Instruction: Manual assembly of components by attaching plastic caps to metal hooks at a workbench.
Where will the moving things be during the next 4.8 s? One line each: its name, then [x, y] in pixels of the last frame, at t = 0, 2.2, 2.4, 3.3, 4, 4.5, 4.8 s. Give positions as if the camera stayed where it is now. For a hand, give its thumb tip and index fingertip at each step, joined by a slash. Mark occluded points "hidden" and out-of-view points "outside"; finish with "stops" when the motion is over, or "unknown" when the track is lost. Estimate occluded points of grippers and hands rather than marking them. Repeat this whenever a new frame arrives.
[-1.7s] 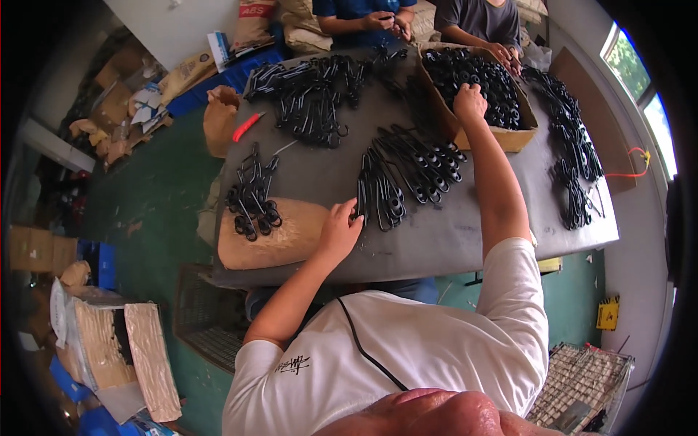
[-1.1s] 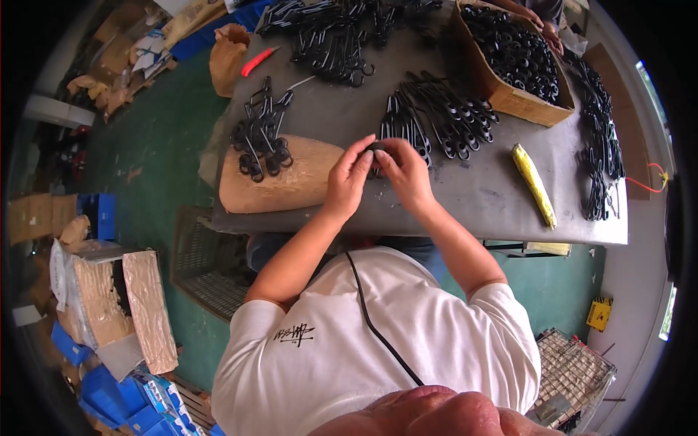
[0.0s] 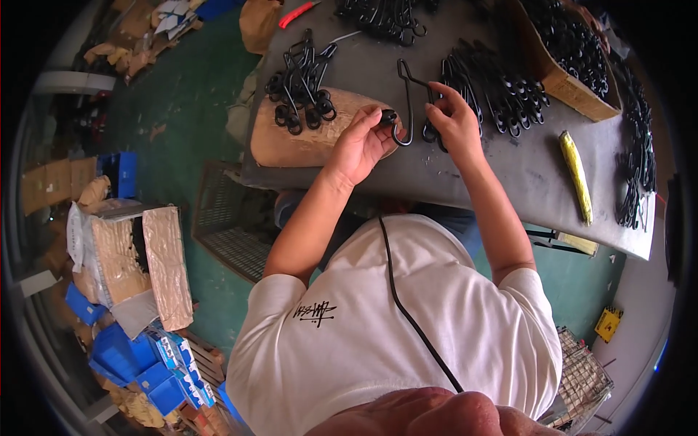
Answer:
black metal double hook: [412, 96] [396, 117] [384, 110] [359, 90] [367, 94] [373, 98] [376, 98]
round black plastic cap: [388, 118] hidden hidden [354, 107] [363, 118] [365, 118] [369, 120]
round black plastic cap: hidden hidden hidden [443, 94] [406, 130] [415, 126] [409, 138]
left hand: [375, 112]/[382, 111] [395, 121]/[374, 93] [389, 120]/[362, 97] [381, 100]/[345, 88] [390, 108]/[354, 90] [394, 110]/[356, 93] [397, 111]/[363, 97]
right hand: [428, 108]/[432, 86] [547, 36]/[553, 34] [537, 29]/[546, 27] [441, 100]/[442, 84] [400, 139]/[407, 118] [408, 134]/[412, 116] [399, 145]/[405, 128]

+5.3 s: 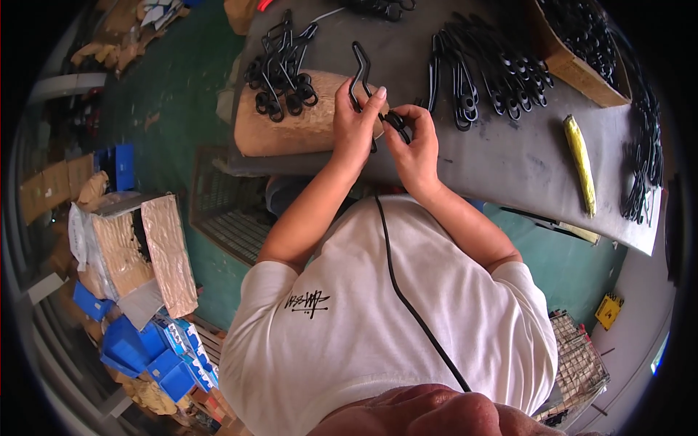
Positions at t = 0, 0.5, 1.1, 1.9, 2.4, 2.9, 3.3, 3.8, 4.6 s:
black metal double hook: [363, 84] [357, 80] [360, 88] [310, 62] [312, 73] [315, 84] stops
black metal double hook: [433, 78] [433, 78] [433, 78] [433, 78] [433, 78] [423, 70] [391, 79] [395, 80] [384, 80]
round black plastic cap: [396, 122] [393, 120] [385, 128] hidden hidden [314, 117] stops
round black plastic cap: hidden hidden hidden hidden hidden hidden hidden [482, 18] [349, 99]
left hand: [383, 91]/[359, 80] [381, 88]/[348, 79] [380, 95]/[347, 81] [318, 72]/[291, 51] [367, 73]/[339, 47] [422, 91]/[422, 78] [379, 94]/[370, 81] [398, 93]/[384, 64] [337, 103]/[339, 95]
right hand: [388, 126]/[399, 111] [386, 123]/[398, 111] [372, 135]/[373, 112] [451, 86]/[462, 81] [454, 82]/[462, 86] [462, 97]/[462, 90] [562, 43]/[566, 38] [483, 27]/[484, 10] [401, 94]/[410, 92]

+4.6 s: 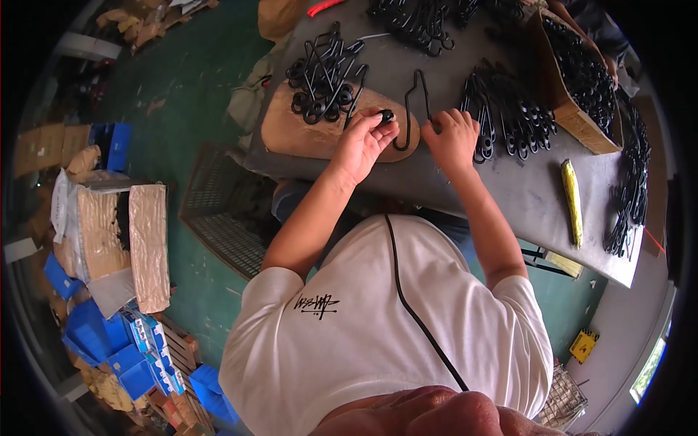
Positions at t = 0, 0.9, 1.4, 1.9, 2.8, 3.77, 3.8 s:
black metal double hook: [417, 107] [420, 107] [418, 115] [417, 115] [402, 94] [385, 101] [385, 100]
round black plastic cap: [386, 117] [406, 133] [387, 127] hidden hidden [378, 124] [377, 123]
left hand: [375, 118]/[377, 112] [397, 129]/[408, 123] [386, 107]/[386, 119] [419, 126]/[404, 98] [413, 104]/[381, 81] [407, 118]/[375, 93] [406, 117]/[375, 94]
right hand: [430, 122]/[437, 122] [434, 125]/[427, 129] [444, 120]/[447, 123] [554, 64]/[562, 77] [569, 63]/[569, 62] [406, 149]/[417, 135] [406, 149]/[417, 135]

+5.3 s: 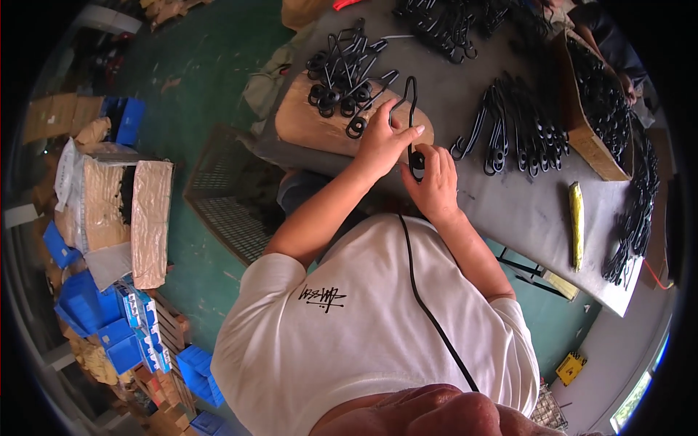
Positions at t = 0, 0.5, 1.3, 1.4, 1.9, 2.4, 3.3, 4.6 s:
black metal double hook: [408, 118] [400, 97] [391, 91] stops
black metal double hook: hidden hidden [478, 109] [477, 107] [467, 118] [472, 126] stops
small bunch of black metal hooks: [495, 133] [495, 133] [491, 122] [490, 119] [480, 127] [486, 143] [485, 137] [485, 137]
round black plastic cap: [418, 160] [406, 142] [396, 122] stops
left hand: [420, 131]/[396, 105] [409, 109]/[381, 79] [475, 133]/[463, 117] [472, 129]/[462, 117] [455, 128]/[449, 120] [469, 151]/[469, 120] [474, 142]/[475, 110] [427, 127]/[435, 129]
right hand: [406, 167]/[419, 147] [402, 153]/[417, 131] [500, 125]/[504, 127] [500, 124]/[504, 125] [465, 149]/[476, 152] [519, 143]/[526, 140] [584, 113]/[586, 113] [489, 156]/[498, 139]

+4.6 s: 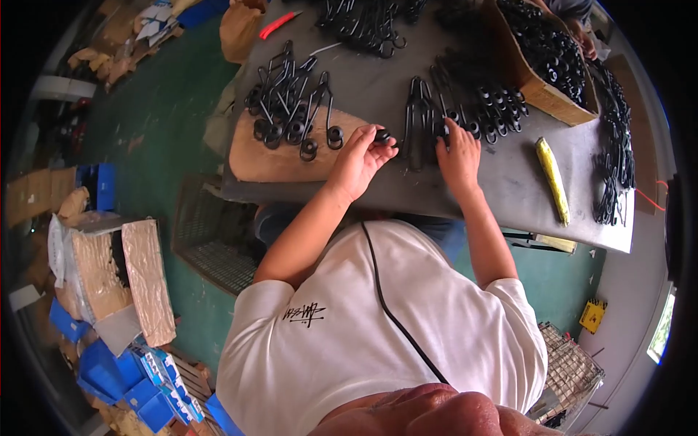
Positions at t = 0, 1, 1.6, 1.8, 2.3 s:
black metal double hook: [416, 120] [395, 123] [389, 121] [389, 120] [373, 121]
round black plastic cap: [382, 136] [393, 153] [368, 145] hidden hidden
left hand: [369, 130]/[378, 129] [388, 145]/[392, 145] [366, 125]/[365, 134] [372, 120]/[363, 124] [382, 129]/[359, 100]
right hand: [442, 138]/[446, 119] [411, 140]/[416, 120] [422, 120]/[428, 109] [537, 65]/[546, 65] [550, 55]/[544, 50]

